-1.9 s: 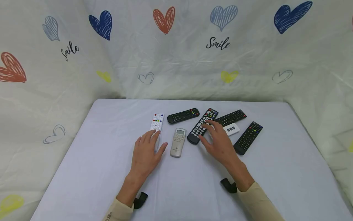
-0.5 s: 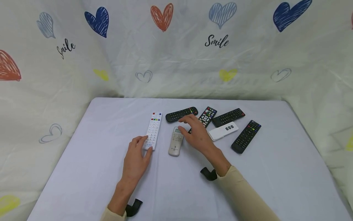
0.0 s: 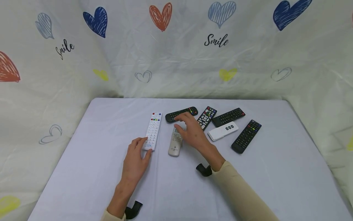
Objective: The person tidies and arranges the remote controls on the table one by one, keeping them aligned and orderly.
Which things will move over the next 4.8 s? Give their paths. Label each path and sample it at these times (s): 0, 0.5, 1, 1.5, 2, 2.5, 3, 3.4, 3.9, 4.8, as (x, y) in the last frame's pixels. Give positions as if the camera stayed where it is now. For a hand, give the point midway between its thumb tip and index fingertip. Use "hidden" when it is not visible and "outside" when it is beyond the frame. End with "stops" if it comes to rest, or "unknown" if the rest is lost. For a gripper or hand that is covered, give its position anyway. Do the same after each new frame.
right hand: (179, 123) (175, 121) (172, 120) (170, 119) (169, 119) (168, 119) (166, 119) (166, 118) (165, 116) (163, 116)

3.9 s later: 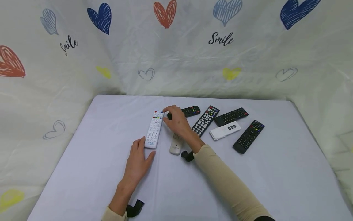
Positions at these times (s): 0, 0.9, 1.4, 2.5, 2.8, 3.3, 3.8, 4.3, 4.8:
long white remote with colored buttons: (154, 130) (154, 130) (154, 130) (153, 132) (152, 131) (150, 131) (148, 134) (145, 137) (140, 138)
left hand: (154, 145) (154, 146) (154, 144) (154, 146) (153, 146) (152, 147) (150, 150) (147, 153) (141, 154)
right hand: (167, 115) (166, 115) (163, 117) (162, 119) (160, 118) (157, 115) (155, 117) (152, 119) (148, 123)

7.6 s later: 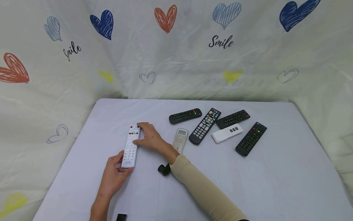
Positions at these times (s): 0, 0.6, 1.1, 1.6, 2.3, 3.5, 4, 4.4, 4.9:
left hand: (131, 161) (132, 161) (133, 155) (145, 153) (155, 153) (168, 154) (172, 154) (175, 152) (177, 152)
right hand: (140, 133) (141, 131) (150, 126) (160, 122) (172, 120) (184, 121) (185, 123) (185, 126) (186, 130)

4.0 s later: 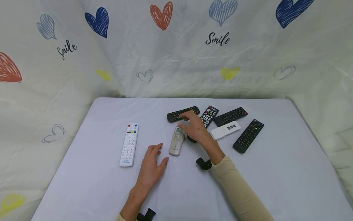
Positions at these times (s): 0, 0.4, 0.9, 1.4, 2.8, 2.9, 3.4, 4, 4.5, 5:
small gray remote with display: (177, 141) (177, 141) (177, 141) (176, 141) (175, 142) (175, 142) (173, 141) (170, 139) (169, 141) (166, 142)
left hand: (170, 152) (172, 151) (175, 150) (177, 150) (178, 151) (177, 151) (175, 151) (171, 149) (170, 151) (169, 150)
right hand: (183, 122) (183, 124) (184, 128) (184, 129) (182, 131) (182, 130) (179, 129) (176, 128) (175, 130) (173, 131)

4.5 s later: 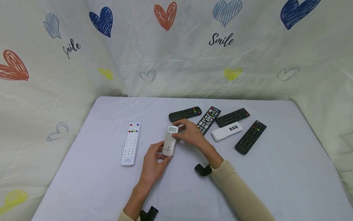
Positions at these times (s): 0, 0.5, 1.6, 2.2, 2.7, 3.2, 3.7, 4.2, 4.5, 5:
small gray remote with display: (170, 141) (168, 142) (162, 141) (158, 142) (157, 142) (156, 142) (155, 142) (153, 142) stops
left hand: (172, 151) (170, 150) (165, 150) (161, 149) (160, 150) (159, 150) (158, 150) (157, 150) stops
right hand: (177, 130) (175, 131) (168, 131) (164, 131) (162, 132) (161, 132) (160, 133) (159, 132) stops

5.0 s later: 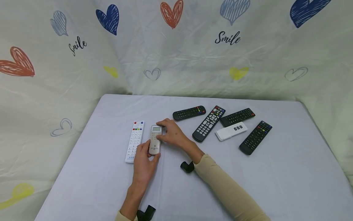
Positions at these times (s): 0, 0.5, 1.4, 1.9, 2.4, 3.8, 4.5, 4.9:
left hand: (159, 148) (158, 149) (158, 149) (157, 149) (158, 148) (183, 144) (188, 143) (189, 143)
right hand: (160, 131) (159, 131) (159, 132) (159, 132) (162, 127) (194, 119) (204, 117) (210, 115)

